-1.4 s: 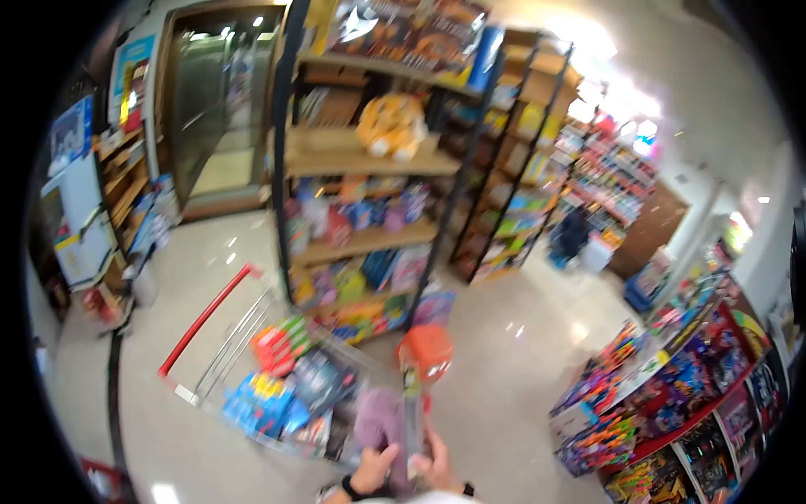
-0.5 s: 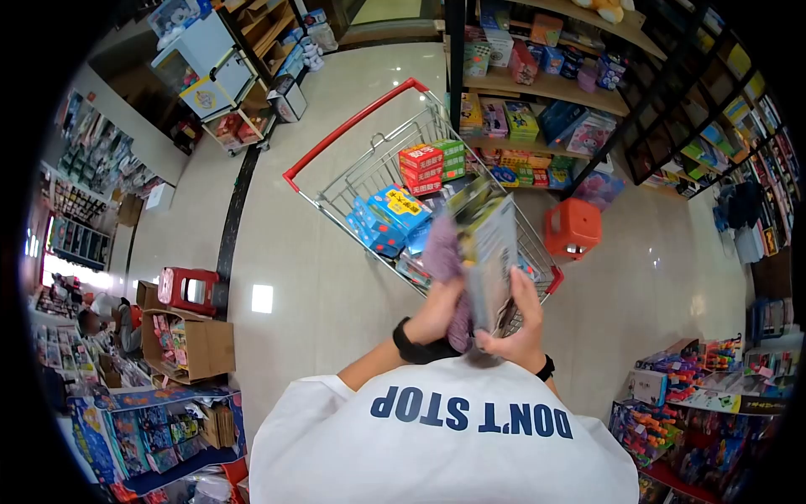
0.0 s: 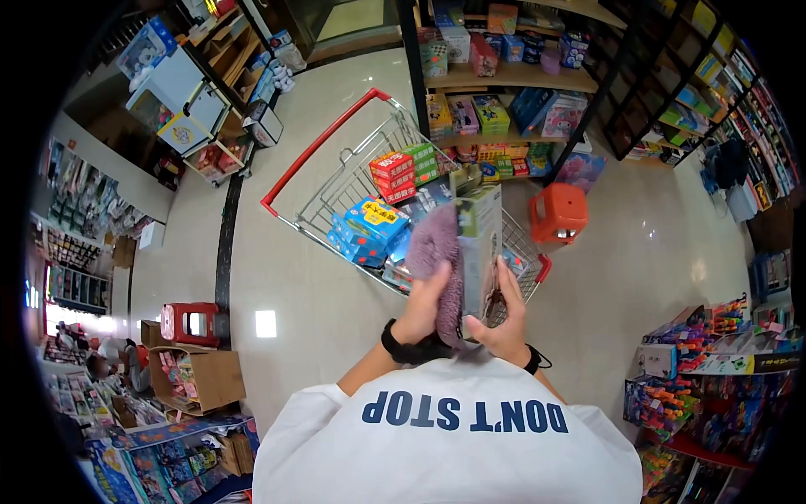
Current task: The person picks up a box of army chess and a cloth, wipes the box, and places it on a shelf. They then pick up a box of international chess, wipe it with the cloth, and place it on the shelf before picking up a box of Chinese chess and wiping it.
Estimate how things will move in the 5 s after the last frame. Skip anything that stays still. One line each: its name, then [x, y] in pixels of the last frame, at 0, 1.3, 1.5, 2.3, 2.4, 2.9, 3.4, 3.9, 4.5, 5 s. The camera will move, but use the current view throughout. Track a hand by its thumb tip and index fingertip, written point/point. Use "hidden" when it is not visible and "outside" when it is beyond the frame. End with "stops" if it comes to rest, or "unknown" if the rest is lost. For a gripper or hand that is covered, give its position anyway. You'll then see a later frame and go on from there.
army chess box: [476, 252] [464, 267] [488, 255] [434, 282] [438, 280] [455, 278] [455, 290] [355, 318] [206, 350] [180, 309]
purple cloth: [435, 258] [400, 270] [421, 289] [387, 283] [391, 283] hidden hidden hidden hidden [211, 306]
left hand: [448, 268]/[455, 249] [421, 280]/[418, 259] [444, 312]/[437, 277] [420, 298]/[418, 263] [423, 300]/[424, 264] [450, 305]/[440, 262] [454, 311]/[441, 277] [353, 328]/[328, 302] [192, 352]/[194, 344] [165, 309]/[164, 306]
right hand: [467, 319]/[502, 259] [489, 290]/[495, 262] [509, 279]/[511, 256] [477, 288]/[472, 263] [459, 300]/[456, 269] [504, 276]/[476, 280] [492, 283]/[477, 285] [363, 328]/[372, 309] [217, 334]/[217, 344] [190, 301]/[193, 315]

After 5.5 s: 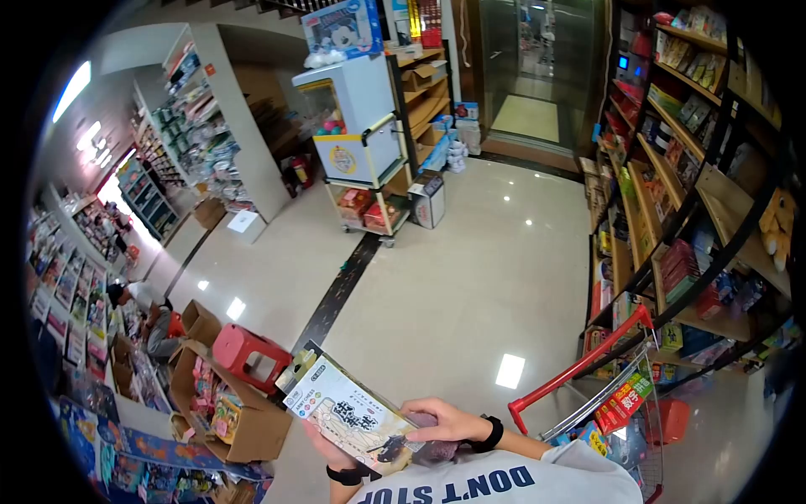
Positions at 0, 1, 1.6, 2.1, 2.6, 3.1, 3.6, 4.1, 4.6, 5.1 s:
army chess box: [346, 413] [384, 202] [522, 165] [569, 151] [586, 142] [584, 139] [572, 147] [562, 135] [535, 108] [559, 112]
purple cloth: [432, 441] [438, 240] [545, 153] [568, 155] [593, 141] [590, 135] [580, 148] [569, 132] [540, 104] [567, 106]
left hand: [294, 420]/[317, 389] [364, 193]/[389, 190] [523, 172]/[529, 176] [560, 144]/[575, 160] [590, 135]/[598, 150] [588, 132]/[597, 147] [579, 140]/[585, 156] [566, 128]/[573, 142] [537, 104]/[545, 113] [559, 106]/[565, 117]
right hand: [408, 437]/[400, 426] [449, 232]/[450, 228] [535, 156]/[538, 148] [566, 163]/[566, 156] [586, 143]/[589, 142] [584, 136]/[587, 137] [574, 148]/[578, 150] [563, 133]/[567, 133] [537, 106]/[540, 105] [569, 105]/[572, 106]

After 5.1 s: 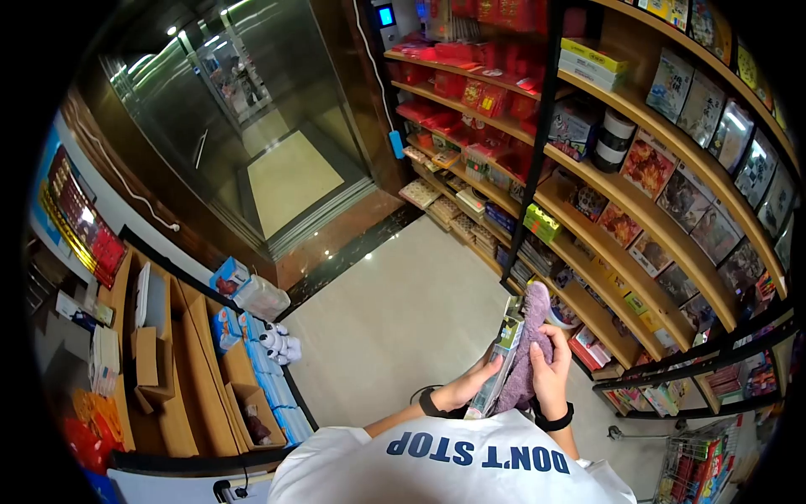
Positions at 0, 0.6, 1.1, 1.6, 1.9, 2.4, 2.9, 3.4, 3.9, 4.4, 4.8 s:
army chess box: [497, 359] [539, 248] [561, 279] [530, 197] [537, 206] [542, 209] [542, 183] [593, 207] [741, 279] [779, 226] [780, 219]
purple cloth: [526, 346] [553, 268] [600, 240] [550, 241] [568, 252] [567, 240] [566, 228] [574, 190] [659, 287] [692, 285] [709, 252]
left hand: [498, 355]/[509, 344] [518, 232]/[548, 239] [567, 259]/[572, 268] [498, 177]/[539, 183] [503, 181]/[549, 191] [514, 189]/[538, 207] [530, 187]/[540, 189] [574, 191]/[580, 204] [667, 281]/[676, 284] [698, 279]/[703, 282] [714, 250]/[721, 253]
right hand: [533, 345]/[537, 332] [557, 292]/[555, 280] [594, 250]/[598, 240] [558, 267]/[554, 253] [577, 250]/[573, 245] [543, 217]/[540, 211] [542, 185]/[553, 186] [589, 219]/[602, 216] [743, 288]/[749, 290] [788, 224]/[789, 223] [785, 214]/[793, 221]

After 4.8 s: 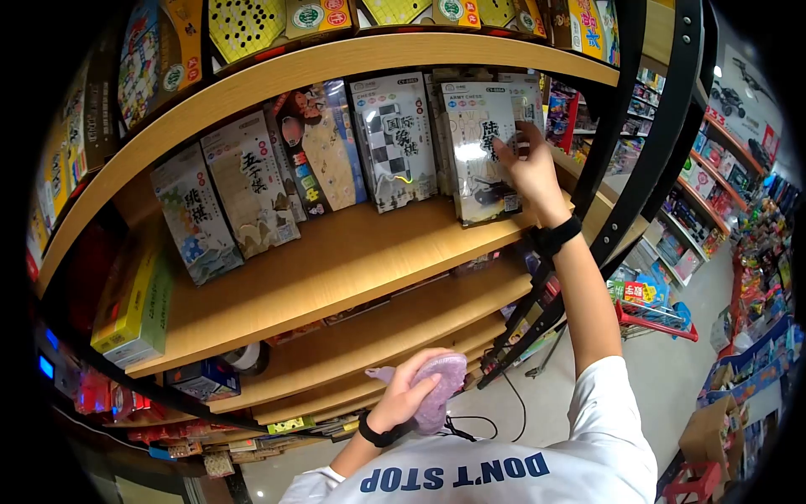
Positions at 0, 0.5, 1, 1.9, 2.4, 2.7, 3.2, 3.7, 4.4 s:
army chess box: [484, 151] [479, 144] [469, 139] stops
purple cloth: [436, 388] [473, 318] [475, 366] [278, 440] [317, 430] [318, 438] [321, 432] [343, 418] [397, 433]
left hand: [440, 378]/[450, 353] [472, 275]/[448, 225] [483, 337]/[463, 277] [348, 451]/[343, 449] [360, 458]/[357, 457] [358, 462]/[358, 460] [356, 446]/[362, 447] [371, 441]/[373, 445] [424, 459]/[422, 461]
right hand: [494, 145]/[511, 129] [465, 218]/[498, 151] [457, 208]/[488, 148] [472, 443]/[472, 438] [481, 457]/[475, 451] [482, 460]/[475, 455] [473, 445]/[469, 440] [460, 467]/[460, 470] outside

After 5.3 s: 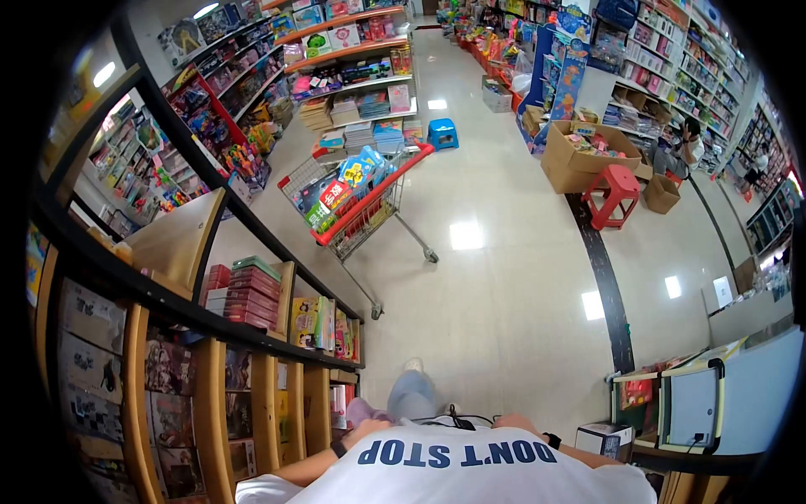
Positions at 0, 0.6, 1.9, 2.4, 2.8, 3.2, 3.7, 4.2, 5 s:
purple cloth: [363, 412] [343, 313] [430, 191] [429, 174] [437, 153] [442, 155] [373, 153] [375, 144] [334, 143]
left hand: [394, 434]/[394, 436] [379, 325]/[377, 330] [444, 190]/[441, 196] [434, 169]/[432, 175] [440, 147]/[439, 153] [445, 149]/[445, 156] [383, 142]/[381, 147] [370, 144]/[373, 149] [326, 149]/[327, 153]
right hand: [491, 437]/[496, 436] [447, 325]/[452, 326] [527, 177]/[529, 187] [517, 142]/[523, 151] [480, 104]/[485, 109] [442, 110]/[444, 113] [399, 113]/[402, 116] [364, 120]/[366, 122] [341, 128]/[344, 129]

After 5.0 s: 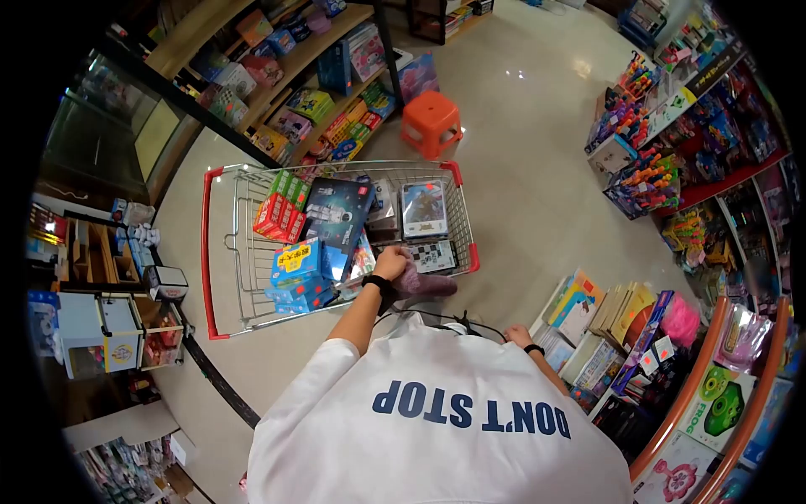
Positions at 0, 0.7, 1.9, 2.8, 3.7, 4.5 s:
purple cloth: [422, 282] [408, 289] [420, 293] [379, 249] [425, 228] [497, 189]
international chess box: [431, 257] [431, 257] [427, 254] [382, 191] [392, 152] [433, 201]
left hand: [402, 258]/[405, 257] [406, 264]/[398, 261] [415, 259]/[404, 259] [359, 219]/[361, 219] [329, 216]/[349, 199] [362, 230]/[417, 220]
right hand: [506, 329]/[503, 333] [439, 259]/[442, 263] [445, 288]/[446, 275] [423, 228]/[422, 236] [429, 222]/[415, 197] [471, 187]/[459, 170]

